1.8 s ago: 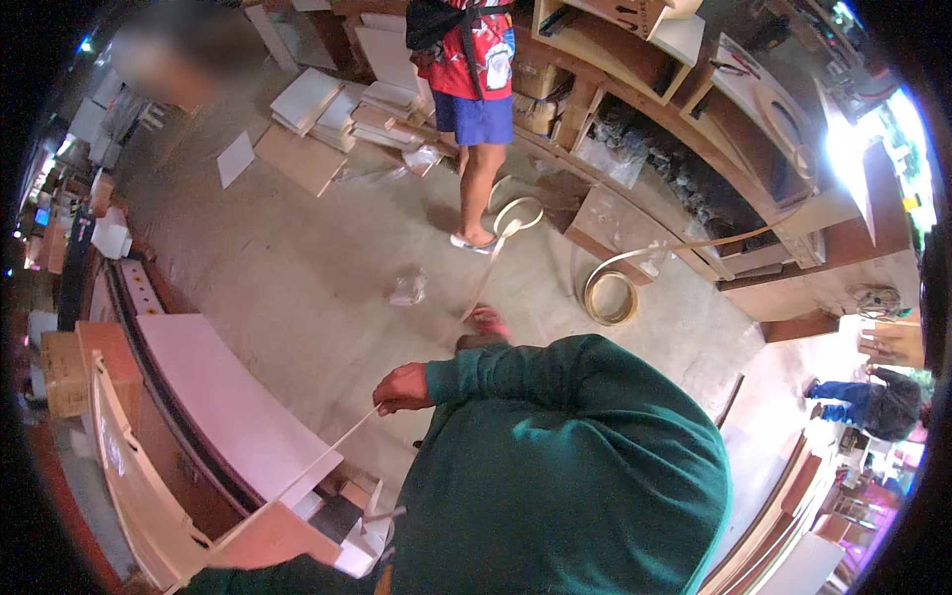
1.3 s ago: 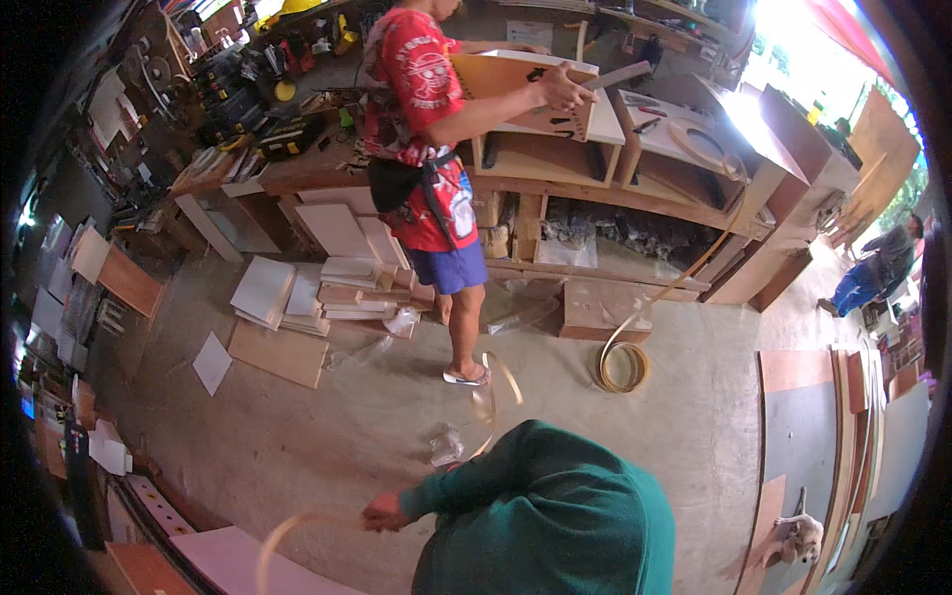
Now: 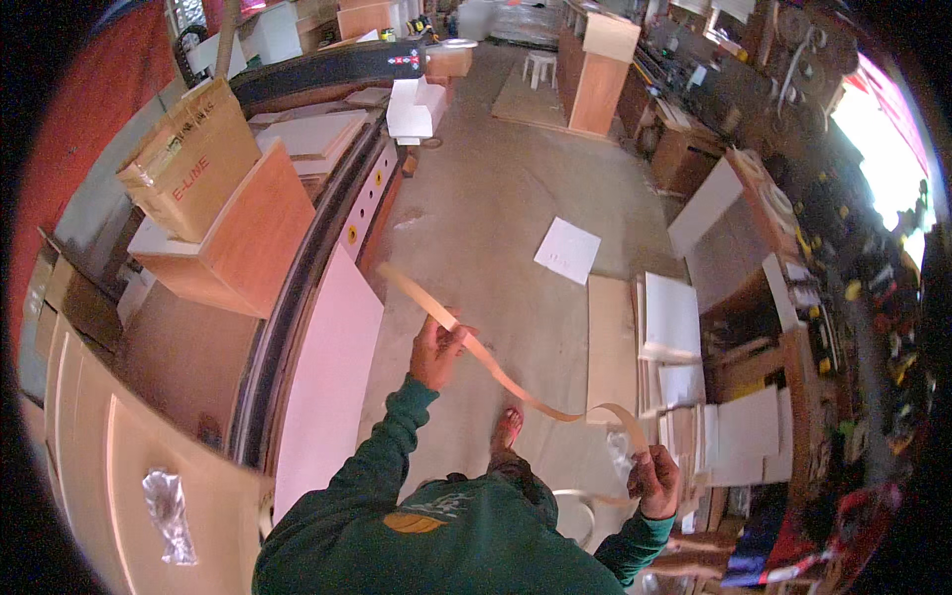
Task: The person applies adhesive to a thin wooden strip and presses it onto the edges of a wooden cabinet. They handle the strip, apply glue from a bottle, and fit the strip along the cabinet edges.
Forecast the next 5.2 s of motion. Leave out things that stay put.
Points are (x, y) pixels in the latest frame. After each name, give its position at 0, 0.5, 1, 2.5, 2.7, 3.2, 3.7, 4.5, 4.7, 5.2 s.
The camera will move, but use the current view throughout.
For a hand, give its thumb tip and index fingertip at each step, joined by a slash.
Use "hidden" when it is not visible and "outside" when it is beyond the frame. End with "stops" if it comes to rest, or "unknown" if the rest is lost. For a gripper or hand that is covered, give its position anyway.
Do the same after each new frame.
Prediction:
thin wooden edging strip: (533, 402) (512, 197) (509, 119) (532, 52) (533, 42) (519, 30) (493, 25) (464, 17) (425, 27) (434, 27)
left hand: (461, 326)/(457, 316) (376, 223)/(370, 223) (360, 117)/(359, 121) (501, 39)/(503, 41) (509, 35)/(508, 37) (488, 25)/(487, 26) (461, 28)/(458, 28) (426, 17)/(430, 19) (413, 12)/(415, 13) (407, 12)/(406, 14)
right hand: (647, 453)/(637, 461) (638, 183)/(636, 203) (685, 160)/(679, 166) (558, 57)/(560, 60) (551, 40)/(553, 43) (539, 28)/(541, 29) (510, 21)/(510, 22) (471, 16)/(472, 18) (471, 25)/(473, 26) (459, 35)/(460, 38)

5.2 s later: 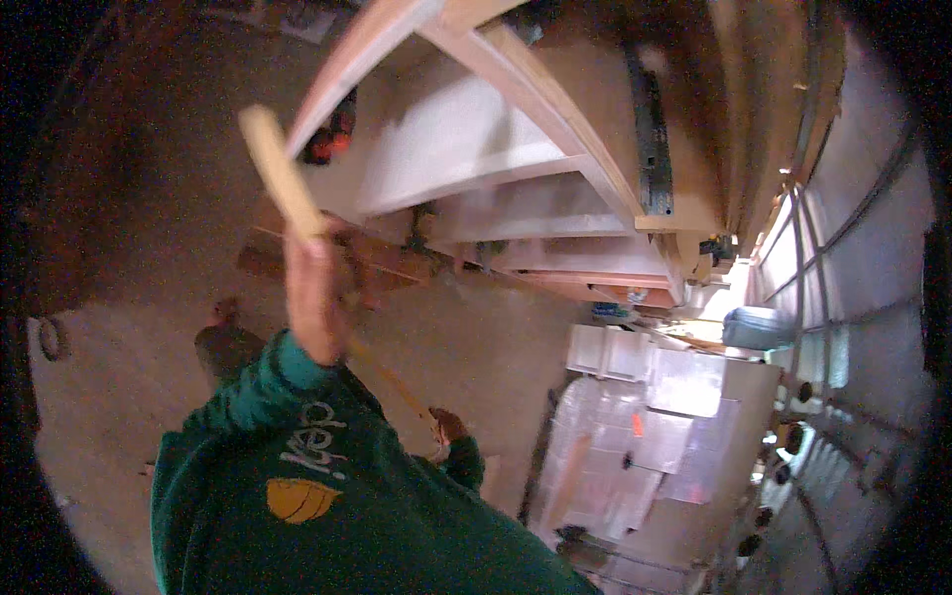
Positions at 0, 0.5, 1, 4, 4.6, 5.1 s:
thin wooden edging strip: (384, 375) (424, 286) (481, 230) (665, 242) (662, 296) (616, 253)
left hand: (313, 237)/(336, 223) (260, 244)/(240, 229) (534, 264)/(515, 230) unknown
right hand: (436, 417)/(428, 414) (552, 327)/(541, 331) (490, 289)/(475, 291) (721, 209)/(728, 208) (720, 209)/(725, 210) (634, 293)/(641, 285)

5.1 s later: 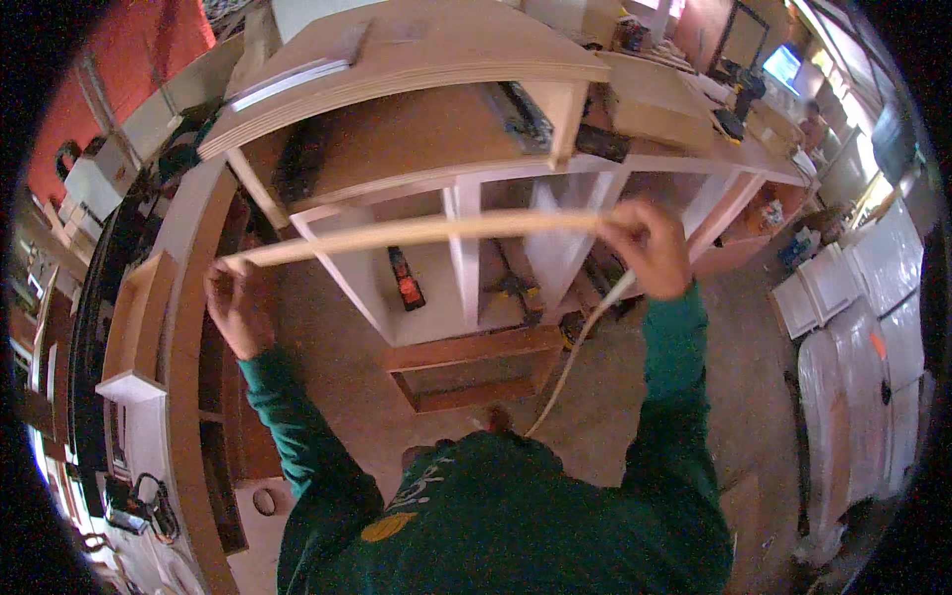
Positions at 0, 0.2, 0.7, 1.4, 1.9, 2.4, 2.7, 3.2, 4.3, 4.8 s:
thin wooden edging strip: (491, 225) (458, 341) (452, 380) (445, 416) (392, 433) (394, 404) (344, 449) outside outside outside
left hand: (242, 265)/(232, 258) (286, 328)/(283, 319) (323, 354)/(306, 333) (302, 371)/(297, 355) (300, 401)/(308, 395) (336, 410)/(342, 405) (265, 481)/(263, 476) outside outside outside
right hand: (602, 231)/(616, 218) (575, 345)/(586, 335) (578, 408)/(586, 405) (516, 435)/(525, 427) (458, 434)/(467, 424) (433, 401)/(435, 392) (416, 421)/(422, 420) (348, 462)/(360, 457) outside outside

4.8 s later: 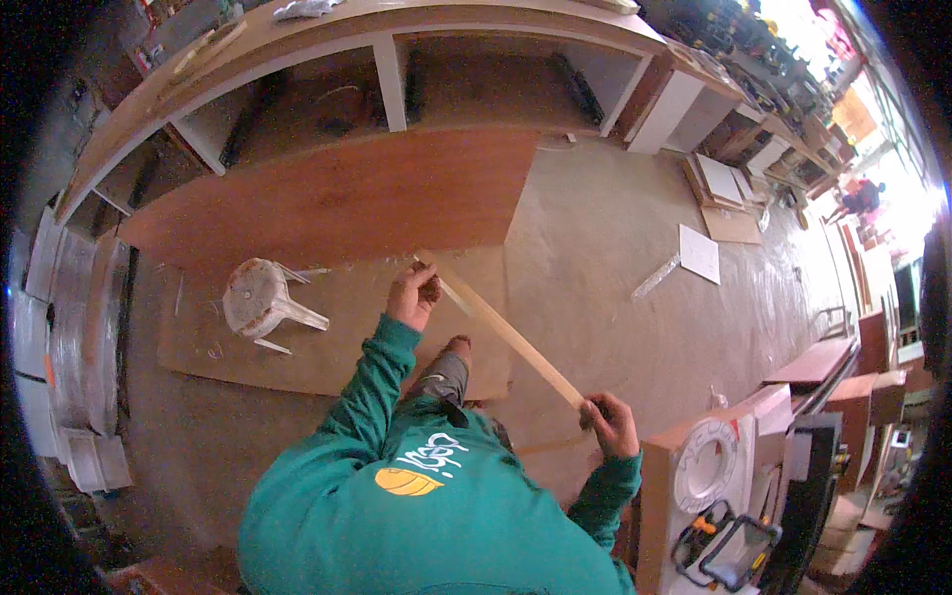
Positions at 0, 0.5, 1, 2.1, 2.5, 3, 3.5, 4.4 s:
thin wooden edging strip: (521, 345) (622, 291) (719, 236) (846, 232) (855, 258) (866, 264) (872, 263) (876, 254)
left hand: (428, 269)/(426, 272) (531, 252)/(533, 258) (725, 213)/(729, 234) (853, 209)/(852, 212) (861, 236)/(863, 240) (871, 255)/(871, 255) (878, 256)/(879, 257) (880, 246)/(882, 248)
right hand: (587, 405)/(584, 406) (706, 346)/(699, 349) (721, 249)/(721, 253) (856, 210)/(855, 222) (868, 239)/(863, 249) (873, 253)/(871, 260) (877, 266)/(877, 271) (881, 260)/(875, 256)

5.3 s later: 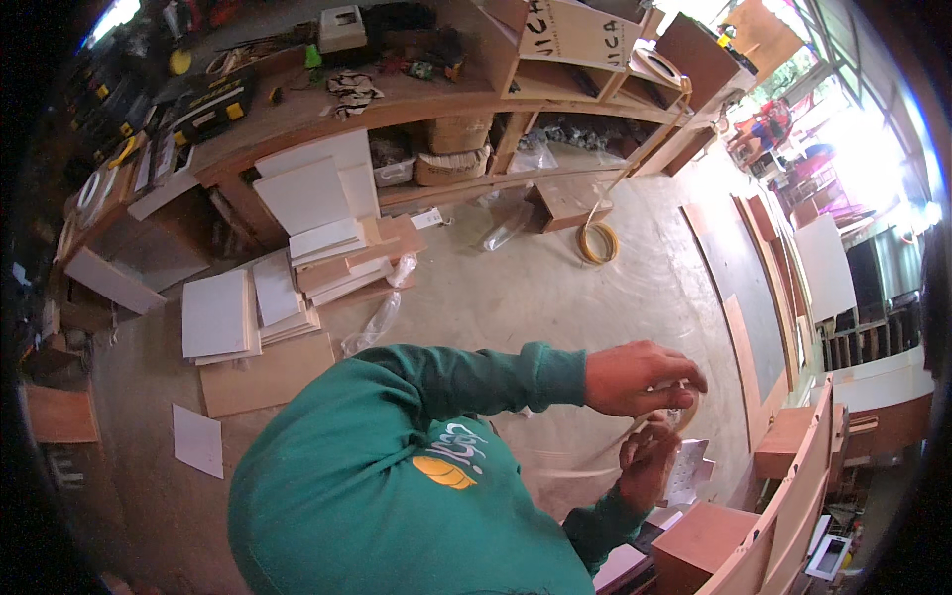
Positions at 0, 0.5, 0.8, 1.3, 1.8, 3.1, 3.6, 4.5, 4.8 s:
thin wooden edging strip: (610, 464) (680, 284) (679, 213) (644, 139) (571, 100) (552, 90) (561, 68) (558, 77) (563, 84)
red-handled tin snips: (393, 64) (393, 64) (393, 64) (393, 64) (393, 64) (439, 67) (503, 51) (531, 55) (533, 51)
left hand: (683, 405)/(699, 389) (552, 160)/(554, 156) (432, 153)/(425, 157) (402, 127)/(392, 128) (378, 97)/(362, 84) (446, 76)/(436, 63) (471, 52)/(498, 60) (490, 51)/(518, 64) (491, 53)/(519, 66)
right hand: (680, 440)/(650, 425) (742, 280)/(702, 262) (760, 215)/(714, 200) (684, 126)/(671, 138) (623, 89)/(598, 102) (579, 74)/(563, 89) (580, 64)/(558, 79) (563, 81)/(558, 80) (559, 91)/(557, 82)

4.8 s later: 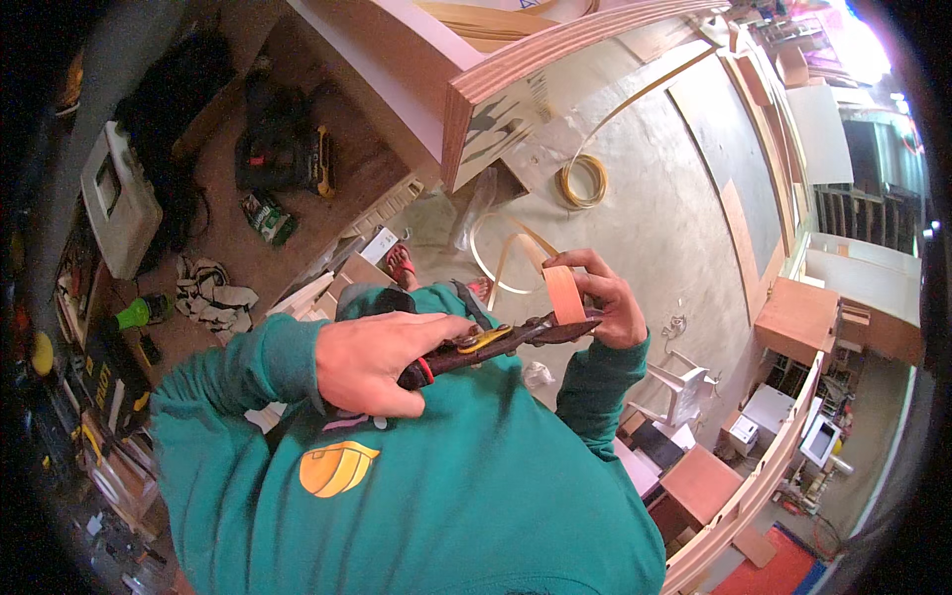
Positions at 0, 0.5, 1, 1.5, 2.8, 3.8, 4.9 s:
thin wooden edging strip: (561, 290) (565, 275) (569, 269) (616, 334) outside outside outside
red-handled tin snips: (500, 342) (475, 321) (232, 287) hidden hidden hidden hidden
left hand: (416, 403)/(469, 326) (400, 401)/(445, 326) (234, 260)/(209, 254) (333, 123)/(305, 97) outside outside outside
right hand: (558, 338)/(548, 278) (571, 323)/(563, 276) (573, 312)/(566, 272) (606, 362)/(615, 343) outside outside outside/(246, 593)

